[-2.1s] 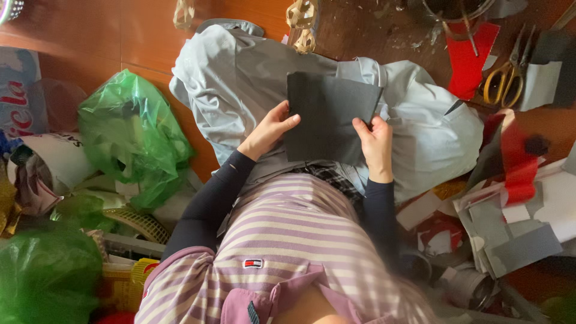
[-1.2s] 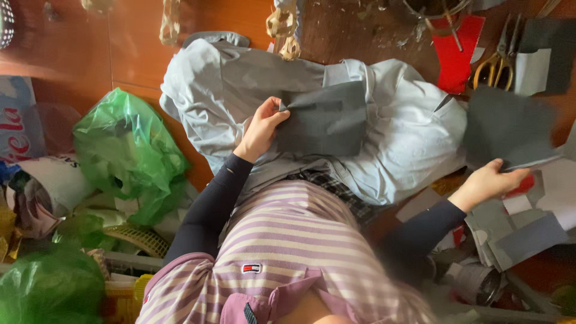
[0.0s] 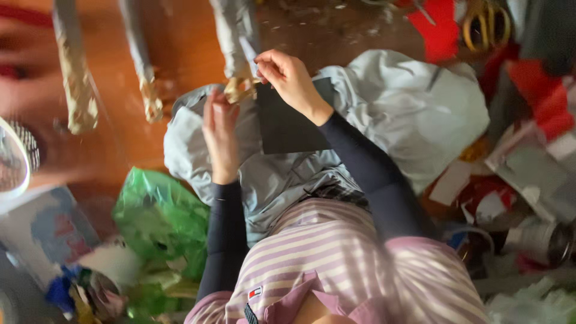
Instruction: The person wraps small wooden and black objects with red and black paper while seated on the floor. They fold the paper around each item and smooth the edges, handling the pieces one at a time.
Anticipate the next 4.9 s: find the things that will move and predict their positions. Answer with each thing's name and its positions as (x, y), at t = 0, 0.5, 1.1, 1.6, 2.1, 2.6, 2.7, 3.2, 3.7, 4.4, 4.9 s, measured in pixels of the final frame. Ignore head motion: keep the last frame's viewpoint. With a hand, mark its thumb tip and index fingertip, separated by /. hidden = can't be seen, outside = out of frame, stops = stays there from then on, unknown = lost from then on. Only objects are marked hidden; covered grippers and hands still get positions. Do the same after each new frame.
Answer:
black paper sheet: (290, 124) (290, 124) (290, 124) (290, 124) (290, 124) (290, 124) (290, 124) (264, 61) (244, 108) (233, 103) (236, 100)
gold-handled scissors: (486, 20) (484, 19) (482, 18) (265, 113) (264, 117) (350, 38) (355, 31) (344, 28) stops
paper-covered animal frame: (236, 40) (226, 49) (227, 55) (227, 46) (229, 44) (225, 54) stops
left hand: (222, 107)/(221, 91) (220, 75)/(223, 62) (228, 81)/(235, 80) (230, 83)/(233, 68) (233, 83)/(236, 69) (258, 106)/(271, 104) (271, 113)/(281, 113) (292, 125)/(295, 113) (256, 105)/(262, 101) (231, 105)/(241, 99) (232, 105)/(244, 100)

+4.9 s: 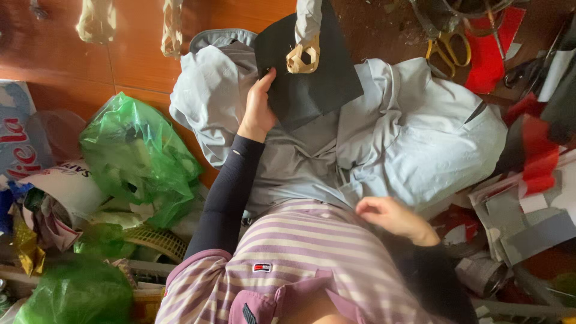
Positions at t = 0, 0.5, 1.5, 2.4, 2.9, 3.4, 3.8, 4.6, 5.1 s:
black paper sheet: (311, 76) (304, 74) (302, 72) (295, 71) (288, 71) (274, 34) (273, 30) (303, 50) (295, 46)
paper-covered animal frame: (308, 20) (308, 20) (308, 20) (308, 20) (308, 20) (308, 20) (308, 20) outside outside
left hand: (272, 69)/(285, 69) (269, 69)/(281, 68) (272, 65)/(283, 62) (264, 70)/(277, 69) (257, 62)/(277, 58) (283, 70)/(271, 41) (283, 36)/(270, 18) (306, 33)/(301, 8) (304, 36)/(299, 21)
right hand: (359, 213)/(353, 208) (328, 208)/(325, 196) (362, 209)/(360, 195) (329, 78)/(323, 79) (325, 102)/(313, 89) (304, 36)/(311, 35) (300, 28)/(309, 22) (347, 28)/(337, 24) (302, 55)/(308, 49)

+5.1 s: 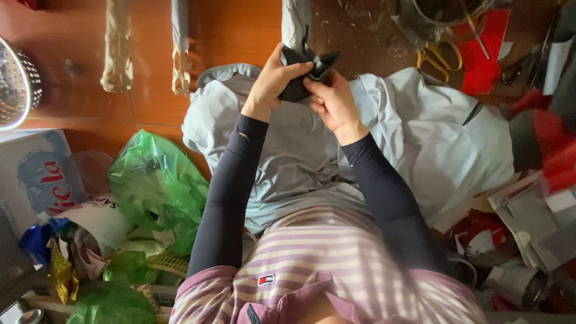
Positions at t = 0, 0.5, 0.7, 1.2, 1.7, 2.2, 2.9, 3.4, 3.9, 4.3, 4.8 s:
black paper sheet: (301, 74) (297, 74) (291, 71) (282, 68) (279, 64) (325, 63) stops
paper-covered animal frame: (295, 22) (303, 15) outside outside outside (243, 96) stops
red paper strip with white back: hidden hidden hidden (491, 223) (445, 202) (449, 204) (358, 127) (372, 145) (385, 142) (381, 150) (378, 159)
left hand: (308, 63)/(303, 50) (305, 60)/(303, 43) (300, 58)/(300, 41) (277, 44)/(281, 44) (265, 35)/(270, 35) (241, 60)/(245, 50) (344, 134)/(346, 108) (358, 160)/(370, 149) (348, 145)/(359, 135) (356, 127)/(364, 122) (348, 114)/(353, 112)
right hand: (308, 80)/(314, 74) (308, 64)/(317, 55) (305, 70)/(301, 63) (358, 93)/(358, 79) (450, 199)/(456, 199) (463, 193)/(469, 193) (348, 177)/(353, 170) (389, 127)/(402, 113) (409, 122)/(406, 109) (389, 125)/(395, 111) (381, 131)/(389, 112)

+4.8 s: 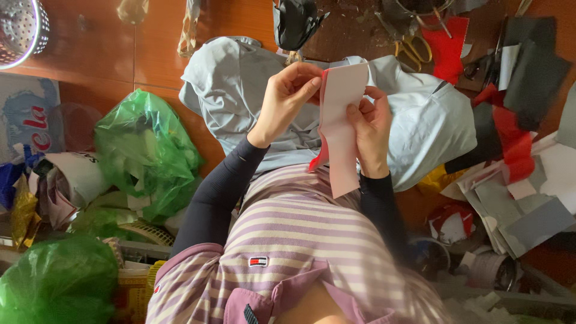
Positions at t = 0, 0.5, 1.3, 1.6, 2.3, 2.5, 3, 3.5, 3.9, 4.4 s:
red paper strip with white back: (341, 126) (339, 122) (361, 78) (336, 107) (334, 94) (342, 95) (345, 73) (458, 166) (425, 175) (361, 144)
left hand: (317, 79)/(323, 79) (313, 75)/(320, 76) (335, 107)/(345, 83) (330, 100)/(340, 94) (330, 120)/(342, 100) (329, 113)/(339, 91) (343, 126)/(365, 70) (345, 125)/(367, 109) (345, 118)/(353, 112) (333, 109)/(344, 99)
right hand: (350, 106)/(361, 88) (349, 105)/(359, 88) (373, 72)/(397, 52) (353, 101)/(359, 86) (339, 121)/(344, 99) (347, 113)/(349, 95) (351, 128)/(351, 119) (572, 214)/(575, 212) (529, 223)/(533, 223) (349, 114)/(354, 101)

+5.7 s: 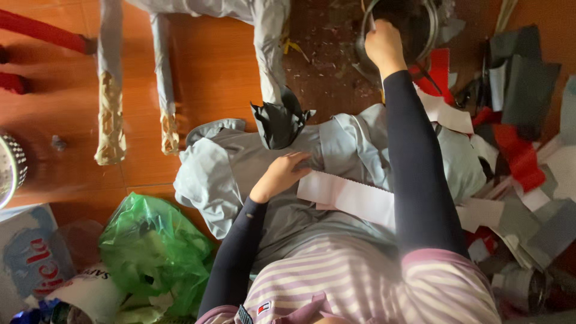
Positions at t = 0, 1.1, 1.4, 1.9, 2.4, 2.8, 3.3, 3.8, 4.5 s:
paper-covered animal frame: (239, 11) (239, 11) (239, 11) (239, 11) (239, 11) (239, 11) (267, 71) (268, 61) outside
red paper strip with white back: (441, 110) (360, 109) (343, 92) (327, 98) (326, 93) (338, 90) (334, 87) (337, 89) (310, 101)
spare white-backed paper strips: (356, 199) (388, 202) stops
left hand: (306, 169)/(308, 153) (257, 144)/(259, 130) (242, 131)/(254, 124) (247, 119)/(252, 120) (238, 115)/(248, 117) (258, 115)/(251, 108) (279, 111)/(267, 94) (276, 108)/(265, 92) (276, 121)/(249, 95)
right hand: (374, 30)/(375, 31) (282, 137)/(271, 122) (266, 137)/(249, 119) (302, 131)/(285, 144) (300, 108)/(300, 100) (295, 108)/(299, 98) (295, 108)/(301, 97) (282, 111)/(291, 85) (269, 103)/(265, 103)

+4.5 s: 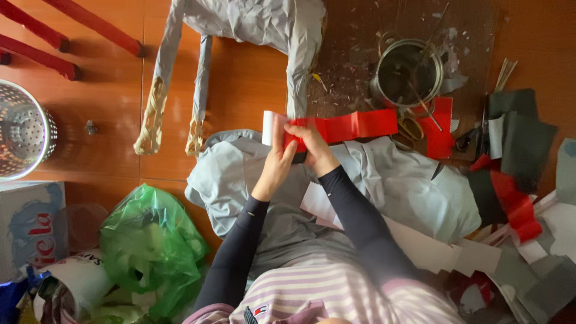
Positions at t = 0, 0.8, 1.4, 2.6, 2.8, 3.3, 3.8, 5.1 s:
paper-covered animal frame: (256, 20) (295, 61) (296, 62) (286, 57) (289, 56) (294, 53) (293, 50) (289, 45)
red paper strip with white back: (328, 129) (341, 109) (313, 115) (297, 99) (322, 99) (295, 107) (293, 122) (295, 109)
left hand: (294, 140)/(274, 113) (317, 123)/(310, 94) (301, 129)/(287, 113) (329, 110)/(339, 81) (289, 109)/(269, 86) (299, 116)/(280, 93) (303, 121)/(280, 92) (293, 97)/(300, 97)
right hand: (290, 123)/(286, 122) (310, 120)/(312, 120) (313, 127)/(307, 129) (303, 111)/(302, 103) (311, 108)/(304, 106) (299, 93)/(305, 109) (289, 85)/(282, 95) (329, 106)/(319, 108)

